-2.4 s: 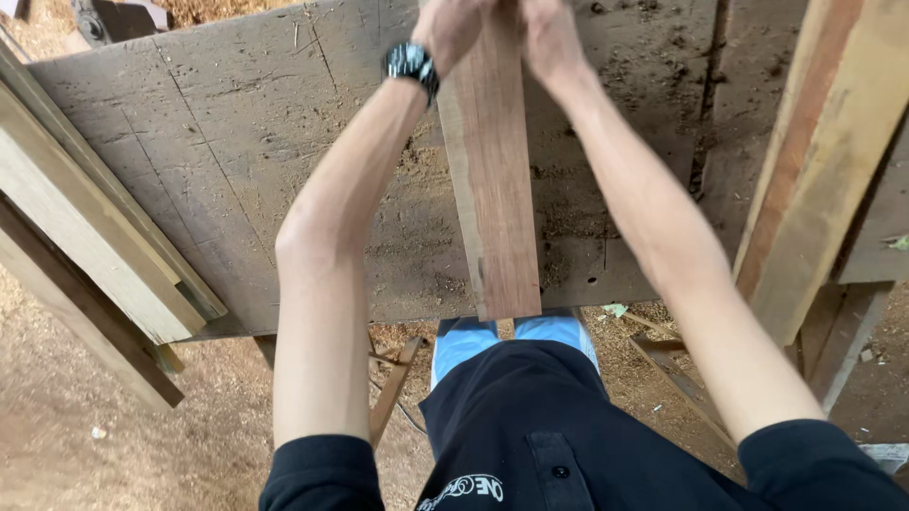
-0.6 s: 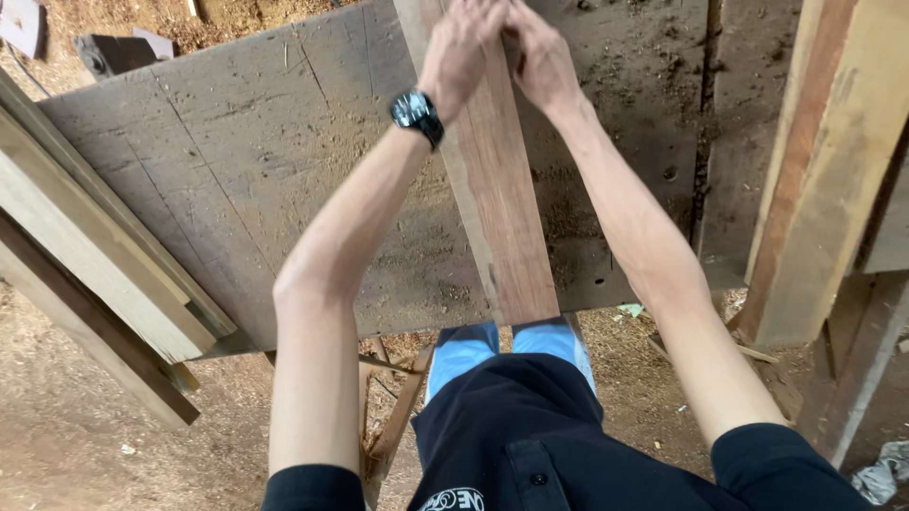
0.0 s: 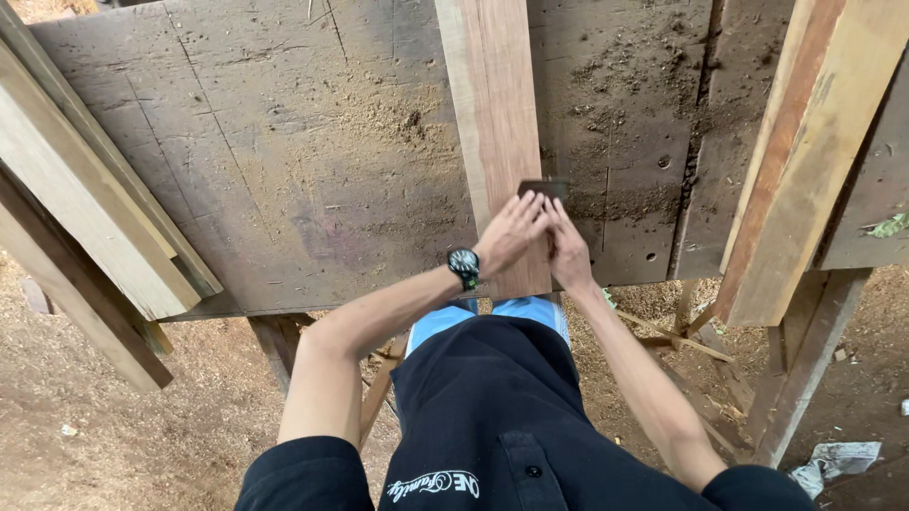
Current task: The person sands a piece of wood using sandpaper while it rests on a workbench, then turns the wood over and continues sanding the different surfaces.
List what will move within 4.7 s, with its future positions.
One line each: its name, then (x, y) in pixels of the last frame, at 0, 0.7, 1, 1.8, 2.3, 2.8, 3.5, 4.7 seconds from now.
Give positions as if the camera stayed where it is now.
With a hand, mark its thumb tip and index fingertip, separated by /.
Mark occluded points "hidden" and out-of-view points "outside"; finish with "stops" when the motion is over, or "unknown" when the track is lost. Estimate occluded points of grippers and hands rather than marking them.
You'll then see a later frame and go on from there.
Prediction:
dark brown sandpaper piece: (543, 194) hidden hidden (501, 169) hidden hidden (497, 208) hidden
left hand: (523, 221)/(546, 205) (475, 21)/outside (482, 44)/(504, 16) (483, 204)/(499, 180) unknown
right hand: (556, 228)/(547, 202) outside (528, 28)/(523, 5) (506, 212)/(503, 180) unknown

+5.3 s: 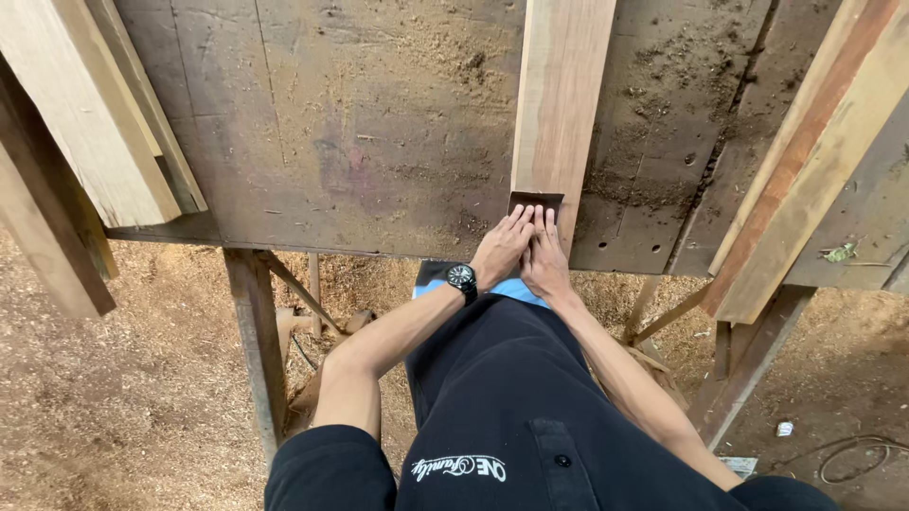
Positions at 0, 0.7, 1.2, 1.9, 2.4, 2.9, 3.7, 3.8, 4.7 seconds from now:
dark brown sandpaper piece: (535, 207) hidden hidden (389, 245) (465, 249) (535, 260) (610, 184) (613, 137) (597, 132)
long pinkish wooden plank: (560, 106) (560, 106) (560, 106) (566, 120) (570, 105) (569, 86) (546, 105) stops
right hand: (524, 245)/(530, 215) outside unknown

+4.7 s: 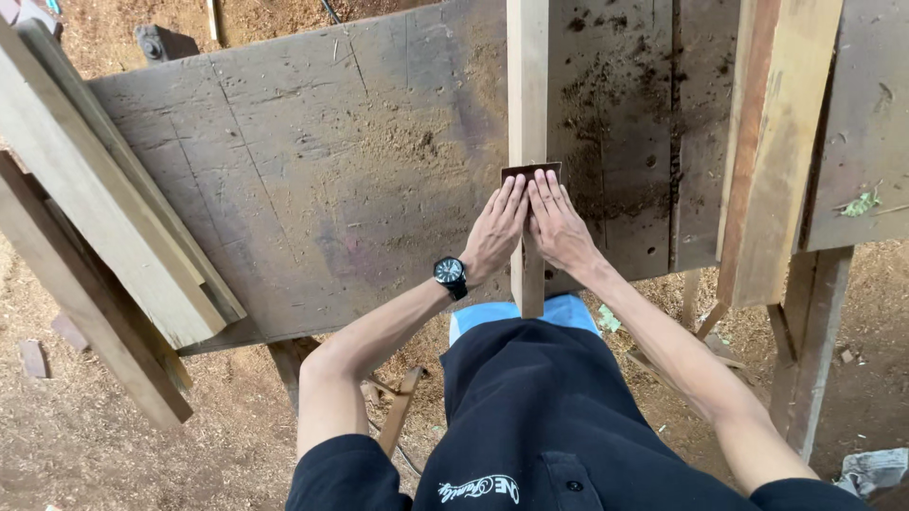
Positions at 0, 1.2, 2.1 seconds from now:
dark brown sandpaper piece: (531, 176) hidden (528, 71)
left hand: (511, 218)/(523, 184) (482, 0)/outside (495, 116)/(520, 82)
right hand: (534, 216)/(533, 182) outside (530, 104)/(531, 73)

